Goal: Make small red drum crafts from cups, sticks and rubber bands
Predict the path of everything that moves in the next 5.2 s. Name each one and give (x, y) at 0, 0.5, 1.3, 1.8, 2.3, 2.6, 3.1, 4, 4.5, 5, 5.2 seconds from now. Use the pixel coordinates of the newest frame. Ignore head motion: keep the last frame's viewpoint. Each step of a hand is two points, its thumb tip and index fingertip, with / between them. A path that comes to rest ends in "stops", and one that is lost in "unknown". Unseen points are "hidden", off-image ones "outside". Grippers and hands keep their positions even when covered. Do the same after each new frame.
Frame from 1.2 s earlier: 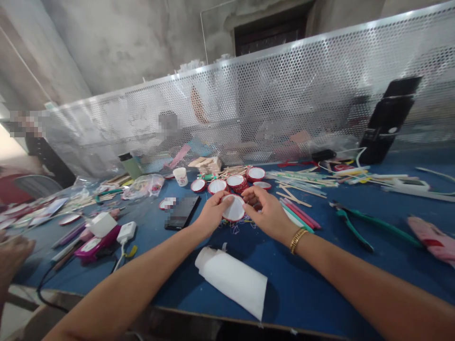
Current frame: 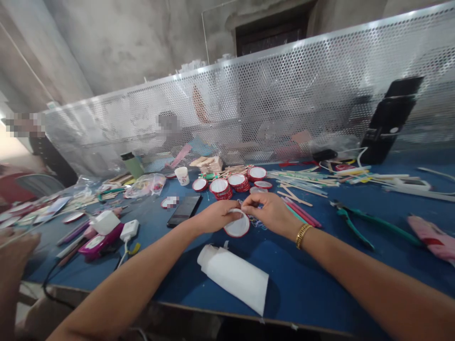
small red-rimmed drum with white face: (237, 224) (237, 217) (231, 202) (232, 203) (238, 207) (237, 208) (225, 199) (240, 208) (234, 206) (235, 210) (236, 211)
left hand: (242, 215)/(240, 218) (245, 207)/(240, 211) (232, 192)/(230, 196) (231, 192)/(231, 197) (236, 194)/(233, 205) (238, 195)/(236, 201) (220, 190)/(221, 185) (242, 204)/(240, 205) (235, 203)/(234, 205) (234, 209)/(235, 210) (233, 210)/(239, 212)
right hand: (242, 208)/(243, 211) (244, 205)/(245, 209) (243, 212)/(245, 215) (245, 202)/(243, 210) (243, 203)/(245, 210) (243, 203)/(247, 211) (239, 224)/(238, 225) (246, 204)/(247, 208) (244, 204)/(244, 209) (252, 205)/(248, 205) (257, 208)/(255, 211)

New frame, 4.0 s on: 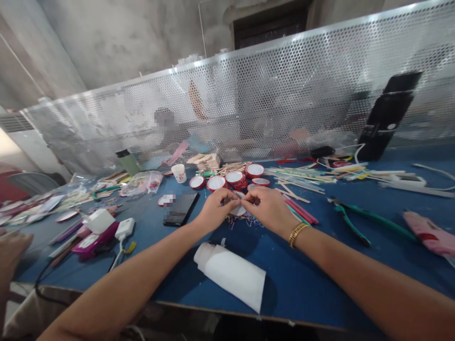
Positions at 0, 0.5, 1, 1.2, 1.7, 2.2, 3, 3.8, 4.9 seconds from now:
small red-rimmed drum with white face: (237, 206) (231, 204) (232, 207) (233, 209) (234, 198) (235, 199) (229, 197) (238, 208) (239, 205)
left hand: (239, 201)/(237, 202) (232, 201)/(231, 203) (231, 207)/(232, 207) (229, 208)/(235, 209) (228, 198)/(237, 202) (234, 202)/(239, 201) (228, 200)/(229, 204) (237, 203)/(236, 196) (237, 199)/(234, 193)
right hand: (243, 201)/(244, 206) (241, 201)/(240, 206) (249, 202)/(245, 203) (254, 205)/(252, 208) (255, 208)/(253, 213) (246, 204)/(247, 207) (239, 209)/(232, 209) (238, 223)/(236, 192) (236, 222)/(235, 194)

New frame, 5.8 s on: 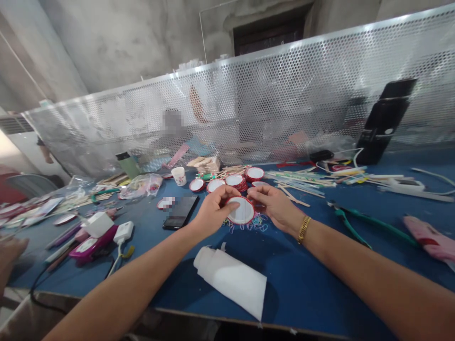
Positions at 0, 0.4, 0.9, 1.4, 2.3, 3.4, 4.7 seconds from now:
small red-rimmed drum with white face: (240, 210) (237, 209) (237, 210) (240, 202) (241, 208) (237, 209) (236, 202)
left hand: (241, 203)/(238, 196) (235, 202)/(235, 198) (240, 204)/(238, 201) (247, 220)/(240, 189) (237, 199)/(241, 194) (236, 204)/(238, 196) (228, 204)/(234, 199)
right hand: (248, 192)/(251, 195) (243, 205)/(244, 207) (243, 206)/(245, 207) (246, 199)/(249, 195) (245, 201)/(246, 201) (255, 208)/(262, 214) (253, 213)/(253, 216)

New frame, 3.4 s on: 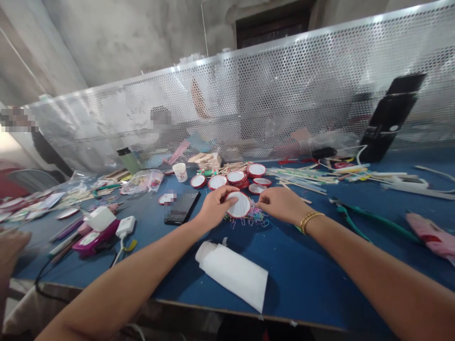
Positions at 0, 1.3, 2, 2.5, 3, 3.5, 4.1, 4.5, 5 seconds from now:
small red-rimmed drum with white face: (238, 205) (237, 198) (241, 206) (227, 193) (232, 196) (241, 206) (230, 195) (233, 195) (233, 196)
left hand: (237, 199)/(239, 192) (229, 199)/(236, 195) (241, 203)/(239, 205) (230, 191)/(226, 196) (233, 193)/(228, 197) (241, 202)/(239, 202) (229, 191)/(227, 195) (233, 189)/(229, 200) (228, 184)/(234, 194)
right hand: (256, 204)/(263, 210) (254, 209)/(254, 212) (244, 199)/(245, 202) (262, 171)/(233, 189) (258, 174)/(261, 193) (242, 198)/(241, 198) (238, 210)/(242, 211) (237, 217)/(230, 212) (237, 218)/(225, 204)

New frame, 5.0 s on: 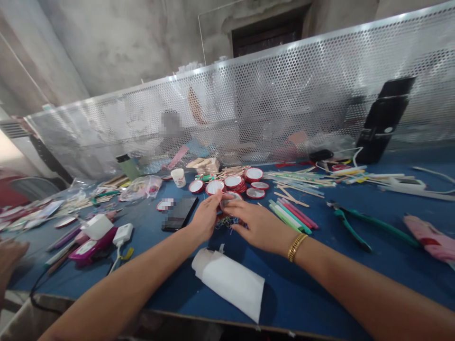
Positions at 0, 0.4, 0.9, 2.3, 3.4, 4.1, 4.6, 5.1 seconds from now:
small red-rimmed drum with white face: (230, 202) (234, 203) (243, 194) (236, 203) (237, 200) (237, 201) (237, 204) (234, 207)
left hand: (225, 189)/(231, 199) (234, 195)/(237, 198) (236, 202)/(233, 184) (245, 227)/(235, 190) (245, 219)/(236, 190) (232, 199)/(231, 194) (228, 192)/(230, 190) (229, 195)/(229, 195)
right hand: (235, 224)/(222, 210) (248, 194)/(243, 187) (247, 197)/(249, 199) (239, 200)/(243, 204) (240, 198)/(243, 200) (239, 199)/(242, 202) (241, 201)/(243, 204) (243, 198)/(235, 196)

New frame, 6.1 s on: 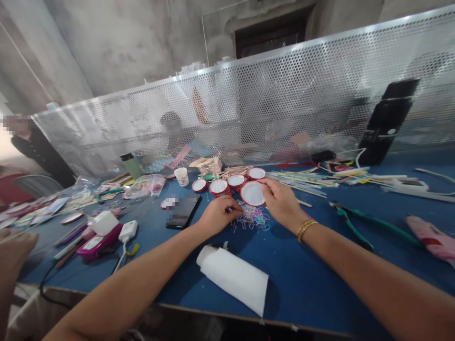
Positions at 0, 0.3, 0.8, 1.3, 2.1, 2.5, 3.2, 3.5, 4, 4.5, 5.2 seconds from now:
small red-rimmed drum with white face: (253, 194) (251, 197) (248, 200) (249, 201) (251, 200) (253, 201) (251, 203) (251, 203) (251, 208) (249, 226) (249, 226)
left hand: (243, 212)/(244, 212) (247, 221)/(247, 219) (237, 207)/(236, 208) (235, 196)/(228, 201) (238, 205)/(235, 204) (234, 208)/(238, 206) (236, 206)/(237, 208) (234, 203)/(234, 204) (232, 199)/(228, 200) (240, 204)/(236, 206) (238, 199)/(240, 206)
right hand: (262, 185)/(255, 182) (259, 188)/(252, 185) (256, 191)/(250, 189) (256, 191)/(252, 191) (258, 190)/(254, 190) (259, 191)/(255, 191) (258, 192)/(254, 192) (257, 193)/(253, 193) (255, 198)/(252, 200) (244, 207)/(243, 205) (253, 203)/(253, 208)

